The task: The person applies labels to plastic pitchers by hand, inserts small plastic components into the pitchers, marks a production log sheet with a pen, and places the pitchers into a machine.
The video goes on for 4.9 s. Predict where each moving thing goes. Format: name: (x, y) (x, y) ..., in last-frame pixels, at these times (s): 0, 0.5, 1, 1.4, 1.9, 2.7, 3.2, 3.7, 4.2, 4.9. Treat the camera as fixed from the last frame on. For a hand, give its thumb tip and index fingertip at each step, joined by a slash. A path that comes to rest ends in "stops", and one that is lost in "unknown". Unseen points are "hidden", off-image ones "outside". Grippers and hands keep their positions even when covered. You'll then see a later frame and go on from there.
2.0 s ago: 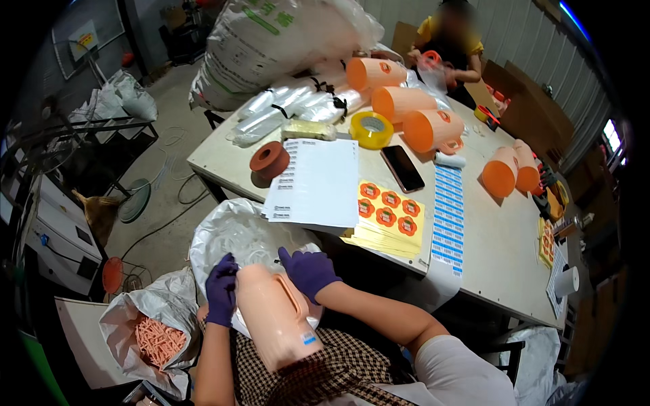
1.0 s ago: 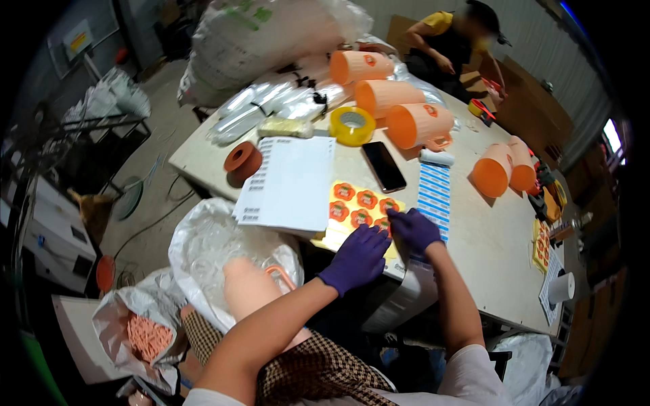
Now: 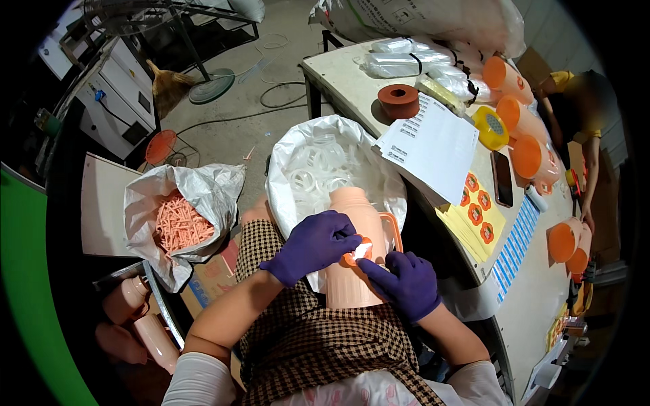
peach plastic pitcher: (355, 249) (356, 247) (333, 260) (324, 281) (338, 273) (337, 278) (379, 249) hidden hidden (567, 202)
peach plastic pitcher: (155, 340) (155, 340) (155, 340) (155, 340) (155, 340) (155, 340) (155, 340) (155, 340) (151, 334) (219, 301)
orange flower sticker: (356, 251) (352, 244) (363, 272) (357, 287) hidden hidden hidden hidden hidden hidden
small black-print label: hidden hidden hidden hidden (342, 264) (331, 270) (396, 214) hidden hidden hidden
left hand: (357, 242)/(349, 240) (340, 196)/(326, 170) (328, 201)/(333, 188) (322, 213)/(310, 222) (356, 203)/(337, 208) (321, 269)/(328, 204) (324, 188)/(317, 163) (185, 307)/(188, 307) (155, 352)/(157, 349) (264, 308)/(224, 287)
right hand: (378, 277)/(363, 261) (421, 238)/(420, 209) (411, 152)/(410, 147) (448, 147)/(445, 133) (366, 286)/(352, 269) (442, 171)/(456, 136) (410, 294)/(406, 273) (501, 215)/(505, 199) (406, 225)/(402, 207) (261, 321)/(245, 310)

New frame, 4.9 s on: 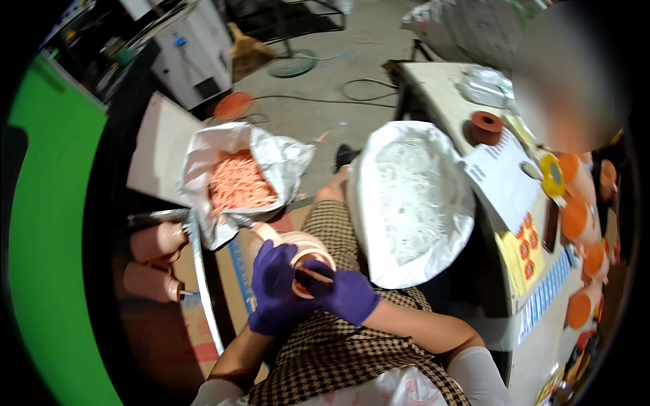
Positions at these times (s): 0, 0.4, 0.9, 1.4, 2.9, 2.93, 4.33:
peach plastic pitcher: (302, 264) (285, 222) (232, 185) hidden (406, 243) (407, 243) (393, 231)
left hand: (326, 284)/(298, 253) (288, 233)/(265, 201) (216, 184)/(192, 163) (290, 265)/(247, 209) (362, 299)/(369, 302) (364, 300)/(371, 302) (382, 157)/(387, 154)
right hand: (311, 297)/(301, 282) (309, 267)/(289, 238) (427, 198)/(429, 189) (280, 272)/(281, 268) (510, 335)/(516, 333) (510, 336)/(515, 335) (422, 286)/(425, 265)

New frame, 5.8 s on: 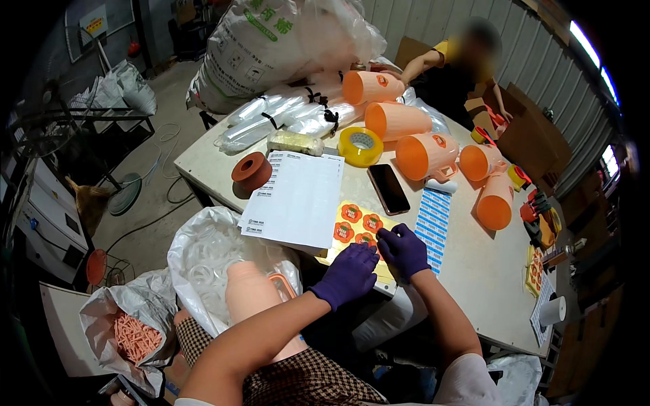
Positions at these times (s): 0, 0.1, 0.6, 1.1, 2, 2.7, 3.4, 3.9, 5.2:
peach plastic pitcher: (260, 308) (260, 308) (262, 313) (265, 311) (260, 326) (239, 357) (237, 356) (234, 358) (495, 164)
orange flower sticker: (373, 222) (370, 222) (293, 288) (239, 317) (260, 325) (248, 362) hidden hidden hidden
left hand: (374, 274)/(375, 254) (373, 274)/(374, 254) (254, 255)/(297, 273) (251, 304)/(248, 299) (221, 280)/(225, 267) (211, 305)/(212, 296) (222, 301)/(224, 296) (232, 292)/(232, 290) (235, 312)/(232, 299)
right hand: (381, 244)/(380, 233) (379, 240)/(377, 228) (336, 305)/(316, 290) (287, 317)/(260, 314) (280, 207)/(283, 204) (275, 207)/(276, 204) (278, 301)/(256, 289) (268, 350)/(244, 342) (452, 237)/(456, 224)

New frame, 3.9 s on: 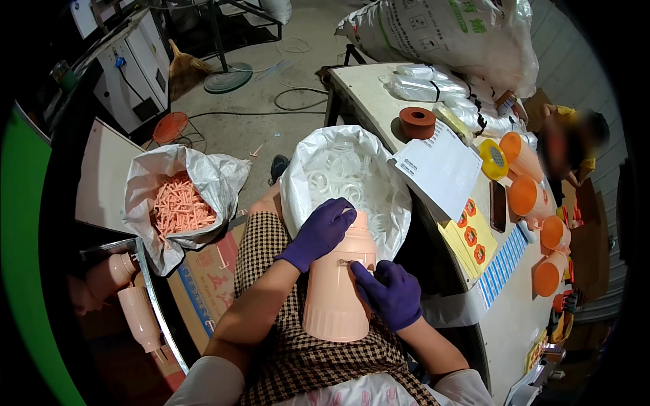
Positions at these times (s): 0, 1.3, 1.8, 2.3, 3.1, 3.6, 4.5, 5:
peach plastic pitcher: (339, 277) (567, 242) (575, 262) (580, 281) stops
peach plastic pitcher: (140, 318) hidden (145, 305) hidden hidden (166, 223) (218, 273) (240, 271)
left hand: (351, 213)/(348, 212) (353, 233)/(352, 219) (165, 327)/(158, 325) (232, 257)/(217, 230) (256, 283)/(240, 254) (163, 227)/(143, 208) (223, 286)/(197, 252) (248, 297)/(229, 248)
right hand: (363, 283)/(355, 265) (513, 276)/(520, 268) (478, 246)/(483, 231) (430, 248)/(430, 234) (246, 288)/(241, 276) (238, 294)/(217, 274) (287, 253)/(289, 246) (233, 277)/(233, 273)

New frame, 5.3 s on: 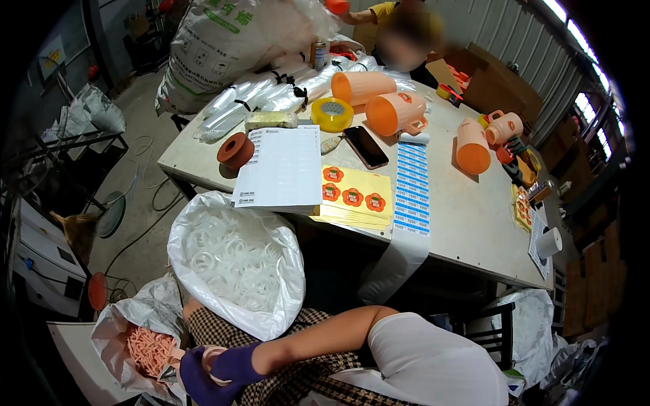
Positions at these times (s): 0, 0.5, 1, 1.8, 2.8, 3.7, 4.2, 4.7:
peach plastic pitcher: (208, 367) (245, 292) (269, 294) (273, 293) (280, 276) (261, 265) (261, 265) (267, 274)
orange flower sticker: (375, 202) (375, 202) (375, 202) (375, 202) (375, 202) hidden hidden (261, 267)
small knife with wrapped handle: (330, 144) (330, 144) (330, 144) (330, 144) (345, 144) hidden hidden hidden
small blue label: hidden (401, 225) (392, 232) (253, 258) hidden hidden hidden hidden
left hand: (241, 376)/(193, 352) (287, 357)/(295, 351) (287, 337)/(304, 329) (299, 347)/(321, 339) (233, 250)/(236, 242) (359, 227)/(353, 209) (361, 220)/(357, 205) (244, 255)/(258, 256)
right hand: (224, 381)/(222, 378) (391, 231)/(396, 217) (395, 231)/(398, 228) (251, 261)/(253, 248) (337, 144)/(339, 139) (361, 201)/(357, 190) (380, 141)/(374, 134) (298, 276)/(269, 270)

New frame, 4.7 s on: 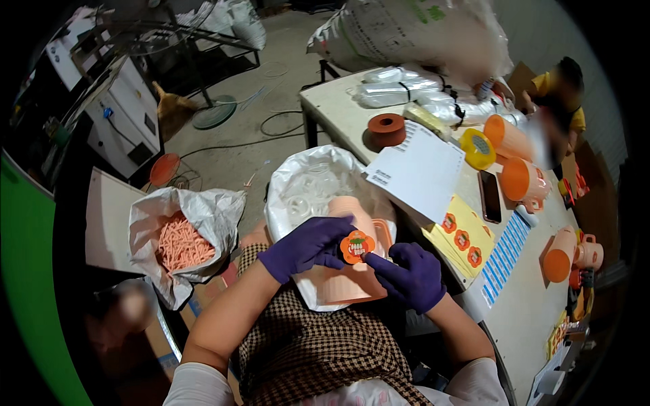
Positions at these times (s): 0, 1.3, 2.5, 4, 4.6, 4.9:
peach plastic pitcher: (351, 254) (353, 268) (326, 295) (395, 278) hidden hidden
orange flower sticker: (356, 247) (372, 268) hidden hidden hidden hidden
left hand: (351, 227)/(359, 234) (324, 208)/(332, 202) (322, 237)/(322, 225) (359, 235)/(357, 216) (182, 365)/(182, 364) (170, 376)/(178, 371)
right hand: (383, 273)/(368, 255) (396, 189)/(396, 183) (354, 301)/(337, 289) (405, 309)/(412, 285) (476, 232)/(479, 217) (427, 243)/(424, 228)

